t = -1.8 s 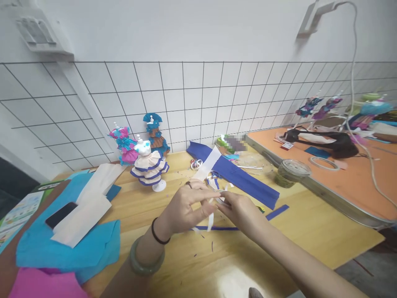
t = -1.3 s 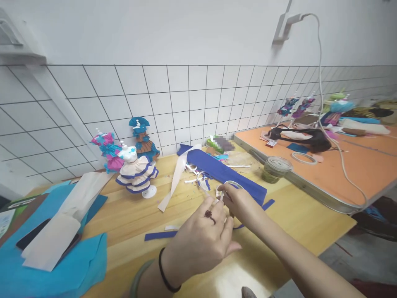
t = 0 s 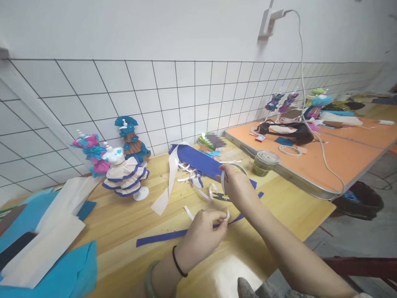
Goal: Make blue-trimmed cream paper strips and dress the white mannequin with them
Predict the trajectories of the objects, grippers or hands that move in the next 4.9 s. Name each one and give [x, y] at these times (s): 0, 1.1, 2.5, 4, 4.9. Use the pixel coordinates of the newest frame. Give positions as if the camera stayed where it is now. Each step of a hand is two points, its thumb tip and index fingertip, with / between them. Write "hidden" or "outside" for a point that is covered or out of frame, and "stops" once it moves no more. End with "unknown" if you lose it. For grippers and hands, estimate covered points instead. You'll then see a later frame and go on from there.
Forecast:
long cream paper strip: [171, 182] [171, 182] [163, 186] [169, 210] [161, 229]
narrow blue paper strip: [214, 226] [214, 226] [217, 228] [165, 252] [165, 252]
thin roll of white tape: [234, 177] [287, 189] [284, 194] stops
left hand: [225, 223]/[230, 232] [225, 238]/[226, 240] [151, 194]/[155, 185] [139, 237]/[137, 220] [144, 240]/[152, 223]
right hand: [222, 176]/[220, 169] [291, 184]/[282, 176] [196, 231]/[191, 229] [166, 239]/[163, 245] [167, 227]/[160, 223]

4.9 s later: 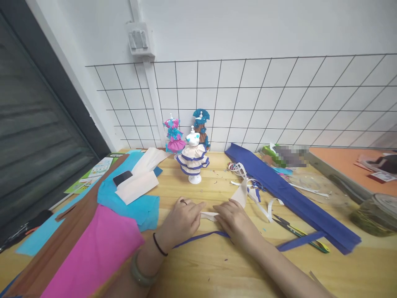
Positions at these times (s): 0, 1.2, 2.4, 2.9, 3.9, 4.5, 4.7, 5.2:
narrow blue paper strip: [228, 236] [228, 236] [233, 226] [252, 237] [255, 241] [258, 226] [257, 224] [259, 228]
left hand: [199, 215]/[207, 205] [193, 206]/[198, 199] [197, 209]/[202, 205] [208, 235]/[213, 225] [198, 233]/[202, 225] [197, 221]/[198, 209] [196, 215]/[193, 210] [196, 212]/[192, 211]
right hand: [219, 217]/[213, 209] [219, 215]/[218, 215] [216, 223]/[214, 229] [221, 219]/[221, 229] [231, 230]/[238, 237] [236, 218]/[234, 220] [235, 214]/[234, 216] [227, 222]/[219, 206]

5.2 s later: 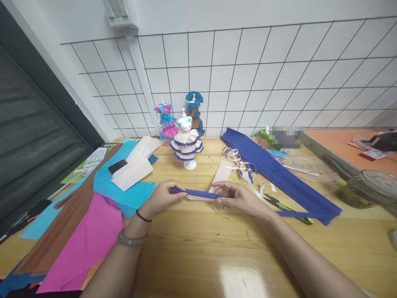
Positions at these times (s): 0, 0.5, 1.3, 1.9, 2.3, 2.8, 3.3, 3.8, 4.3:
narrow blue paper strip: [245, 204] [251, 211] [255, 217] [256, 216] [257, 216] [257, 217] [262, 218] [261, 216] [255, 216]
left hand: [188, 194]/[185, 194] [190, 193]/[188, 190] [188, 191]/[187, 187] [186, 187]/[179, 182] [187, 189]/[182, 185] [187, 188]/[185, 189] [186, 186]/[180, 184] [183, 183]/[180, 176] [177, 178]/[175, 173]
right hand: [217, 201]/[211, 188] [211, 203]/[206, 195] [210, 200]/[212, 207] [211, 197]/[212, 203] [210, 197]/[214, 205] [208, 203]/[208, 204] [209, 200]/[212, 206] [209, 198]/[216, 206] [210, 197]/[218, 207]

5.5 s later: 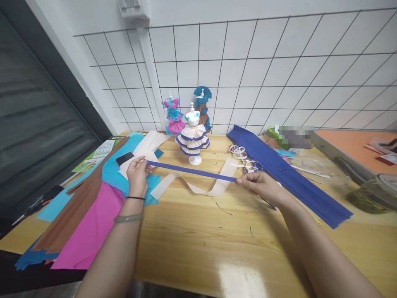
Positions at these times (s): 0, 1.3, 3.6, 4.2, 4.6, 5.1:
long cream paper strip: [200, 191] [200, 191] [200, 191] [197, 191] [203, 186] [235, 183]
narrow blue paper strip: [230, 179] [223, 180] [235, 218] [227, 216] stops
left hand: [148, 160]/[145, 157] [135, 160]/[129, 159] [180, 206]/[183, 209] [175, 180]/[174, 161] [175, 185]/[178, 176] [181, 190]/[184, 180]
right hand: [237, 180]/[241, 189] [241, 184]/[253, 191] [274, 203]/[275, 206] [209, 197]/[202, 188] [229, 186]/[234, 190] [280, 172]/[282, 170]

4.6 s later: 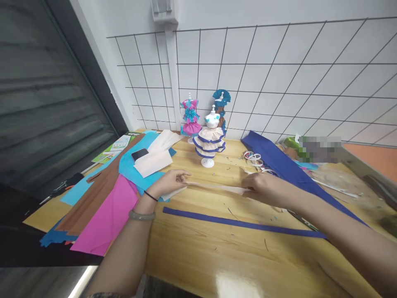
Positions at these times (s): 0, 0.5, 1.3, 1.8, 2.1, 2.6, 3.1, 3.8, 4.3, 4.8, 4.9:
long cream paper strip: [214, 189] [250, 190] [243, 183] [207, 197] [207, 200] [207, 202] [210, 204] [209, 206] [248, 192] [255, 199] [256, 199]
curled white tape backing strip: [285, 204] [285, 204] [285, 204] [281, 195] [269, 158] [260, 162] stops
left hand: [188, 185]/[191, 176] [195, 190]/[197, 181] [187, 173]/[184, 163] [176, 160]/[173, 152] [181, 164]/[179, 156] [183, 165]/[182, 158] [182, 166]/[182, 159] [182, 165]/[181, 159] [188, 173]/[186, 164] [194, 180]/[193, 173] [194, 181]/[194, 174]
right hand: [246, 192]/[250, 197] [302, 183]/[304, 183] [306, 181]/[306, 188] [280, 197]/[284, 203] [272, 149]/[273, 156] [241, 189]/[233, 177] [232, 172]/[224, 170] [217, 217]/[208, 194] [274, 199]/[270, 203] [308, 202]/[305, 198] [304, 203]/[298, 201]

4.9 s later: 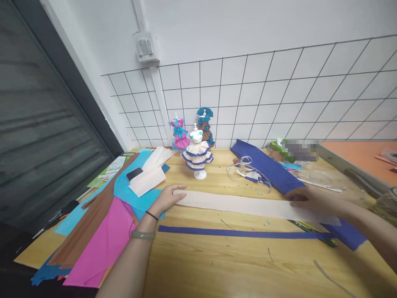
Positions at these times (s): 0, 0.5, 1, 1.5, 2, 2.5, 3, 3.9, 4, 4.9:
long cream paper strip: [248, 205] [256, 207] [259, 207] [253, 207] stops
white mannequin in cream and blue dress: [198, 153] [198, 153] [198, 153] [198, 152] [206, 155] [233, 174] [236, 183] [223, 174] [223, 174] [215, 182]
yellow and black scissors: [314, 233] [314, 233] [314, 233] [314, 233] [314, 233] [314, 233] [314, 233] [297, 222] [298, 220] [255, 179]
left hand: [187, 195]/[187, 188] [189, 193]/[189, 192] [196, 182]/[194, 181] [202, 134]/[190, 127] [207, 137]/[197, 126] [255, 138]/[229, 114] [251, 165]/[227, 131] [223, 151]/[203, 127] [223, 151]/[205, 129] [230, 163]/[214, 141]
right hand: [292, 204]/[287, 202] [201, 194]/[196, 178] [203, 202]/[200, 201] [205, 201]/[198, 195] [234, 156]/[227, 155] [267, 144]/[260, 133] [266, 151]/[256, 147] [308, 223]/[308, 231] [307, 222]/[305, 228] [261, 175]/[246, 162]

